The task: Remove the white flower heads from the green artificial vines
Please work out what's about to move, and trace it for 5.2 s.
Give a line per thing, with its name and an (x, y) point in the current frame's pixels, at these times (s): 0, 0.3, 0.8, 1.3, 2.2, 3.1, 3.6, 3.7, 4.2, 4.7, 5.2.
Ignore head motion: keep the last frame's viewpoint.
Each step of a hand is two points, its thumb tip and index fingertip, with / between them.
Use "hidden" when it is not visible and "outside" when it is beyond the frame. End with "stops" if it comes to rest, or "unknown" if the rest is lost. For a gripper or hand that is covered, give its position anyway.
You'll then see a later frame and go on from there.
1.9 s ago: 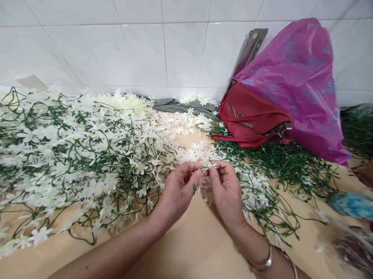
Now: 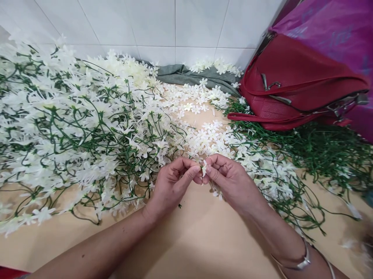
green artificial vine stem: (181, 198) (181, 198) (185, 205) (197, 182) (197, 180) (192, 186) (198, 186) (198, 186) (197, 187) (200, 193) (201, 189)
white flower head: (204, 167) (203, 167) (203, 166) (209, 180) (209, 183) (209, 188) (210, 188) (210, 188) (210, 188) (216, 200) (215, 196)
white flower head: hidden hidden hidden hidden (195, 161) (197, 164) (200, 165) stops
left hand: (201, 167)/(200, 174) (202, 166)/(200, 175) (197, 165)/(198, 167) (191, 167)/(201, 180) (193, 162)/(190, 161) (198, 162)/(193, 163) (201, 165)/(197, 172) (201, 165)/(197, 172) (200, 166)/(200, 173) (202, 166)/(201, 175) (203, 168)/(205, 171)
right hand: (203, 166)/(203, 170) (202, 164)/(203, 170) (206, 159)/(208, 161) (227, 151)/(224, 150) (220, 155)/(218, 157) (218, 164)/(216, 171) (201, 171)/(203, 168) (201, 169)/(202, 170) (207, 163)/(212, 166) (203, 169)/(201, 169) (205, 167)/(203, 166)

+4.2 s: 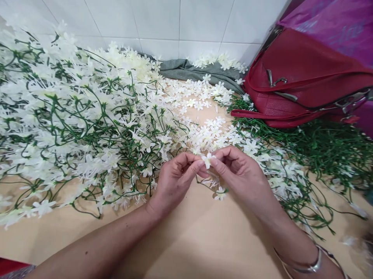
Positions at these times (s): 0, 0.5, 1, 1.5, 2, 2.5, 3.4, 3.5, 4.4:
white flower head: (214, 184) (220, 195) (220, 192) (218, 189) (217, 187) (216, 180) hidden hidden hidden
left hand: (204, 161)/(204, 168) (207, 161)/(205, 171) (207, 164)/(209, 166) (204, 163)/(205, 171) (202, 160)/(198, 164) (203, 159)/(196, 157) (203, 156)/(201, 159) (204, 157)/(202, 160) (206, 161)/(207, 162)
right hand: (211, 158)/(216, 162) (207, 165)/(206, 164) (209, 163)/(207, 162) (210, 164)/(207, 166) (247, 142)/(247, 141) (220, 165)/(218, 171) (212, 164)/(215, 164) (210, 164)/(213, 163) (209, 162)/(210, 145)

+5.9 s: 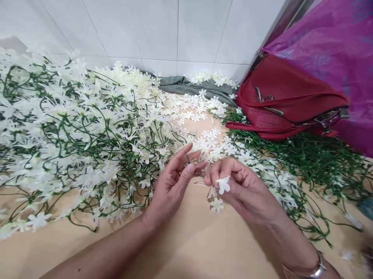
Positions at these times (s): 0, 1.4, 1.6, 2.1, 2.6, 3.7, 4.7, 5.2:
green artificial vine stem: (190, 161) (186, 189) (187, 200) (190, 204) (192, 200) (194, 199) (195, 200) (183, 237)
white flower head: hidden (173, 227) (177, 230) (191, 231) (197, 223) (202, 221) (200, 226) (156, 255)
white flower head: (223, 184) (215, 174) (212, 174) (207, 173) (204, 174) (205, 174) (207, 173) (183, 207)
left hand: (192, 167)/(194, 145) (191, 170)/(200, 175) (197, 172)/(199, 185) (199, 173)/(200, 183) (198, 173)/(198, 183) (198, 172)/(199, 182) (200, 171)/(201, 178) (181, 155)/(199, 171)
right hand: (224, 178)/(227, 180) (213, 172)/(214, 172) (212, 171)/(212, 173) (205, 173)/(209, 175) (201, 173)/(206, 177) (202, 173)/(204, 172) (203, 172)/(206, 173) (204, 175)/(210, 180)

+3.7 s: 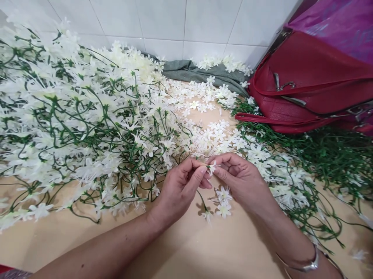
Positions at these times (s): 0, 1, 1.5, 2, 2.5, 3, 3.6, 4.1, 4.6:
green artificial vine stem: (200, 194) (201, 195) (188, 231) (193, 227) hidden hidden hidden hidden hidden
white flower head: (207, 216) (205, 221) (160, 248) (161, 244) hidden hidden hidden hidden hidden
white flower head: (212, 168) (214, 167) (189, 202) (185, 193) hidden hidden hidden hidden hidden
small white flower head: (224, 195) (224, 195) (224, 195) (224, 195) (232, 188) (210, 191) (208, 191) (204, 187) (207, 185)
left hand: (207, 167)/(207, 177) (208, 166)/(209, 173) (188, 148)/(208, 166) outside (200, 198)/(202, 191) (210, 193)/(212, 189) (207, 191)/(209, 192) (204, 187)/(207, 188) (203, 183)/(205, 183)
right hand: (210, 168)/(213, 166) (212, 167)/(214, 167) (213, 170)/(219, 176) (222, 172)/(224, 179) (238, 184)/(238, 190) (215, 189)/(210, 193) (229, 159)/(225, 158) (225, 160)/(222, 166) (231, 162)/(236, 157)

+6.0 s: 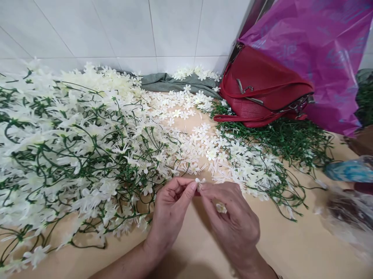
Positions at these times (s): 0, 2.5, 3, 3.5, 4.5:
small white flower head: (200, 183) (210, 177) (214, 182) (204, 178) hidden
cream-white flower head: (221, 208) hidden (216, 185) (217, 193) (231, 204)
left hand: (198, 182)/(200, 188) (212, 178)/(210, 177) (212, 184)/(217, 181) (199, 178)/(201, 178) (213, 157)/(214, 157)

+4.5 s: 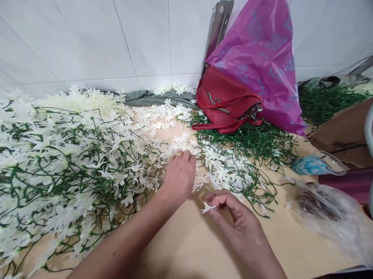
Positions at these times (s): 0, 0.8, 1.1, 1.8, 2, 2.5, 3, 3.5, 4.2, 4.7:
cream-white flower head: (208, 208) (204, 166) (208, 155) (209, 167) (206, 170) (204, 170) (201, 177) (198, 176) (196, 175) (196, 173)
green artificial vine stem: hidden (172, 161) (167, 168) (181, 165) (185, 169) (188, 168) (192, 173) stops
left hand: (191, 164)/(192, 164) (177, 163)/(175, 157) (180, 163)/(181, 164) (179, 162)/(187, 160) (189, 171)/(194, 166) (187, 168)/(188, 169) (192, 174)/(194, 175) (191, 175)/(192, 179) (192, 173)/(192, 178) (192, 172)/(193, 175)
right hand: (211, 205)/(212, 212) (202, 166)/(206, 171) (207, 156)/(209, 158) (207, 169)/(210, 168) (206, 171)/(208, 170) (202, 170)/(205, 171) (199, 178)/(202, 178) (196, 175)/(199, 178) (193, 172)/(197, 177) (193, 173)/(197, 175)

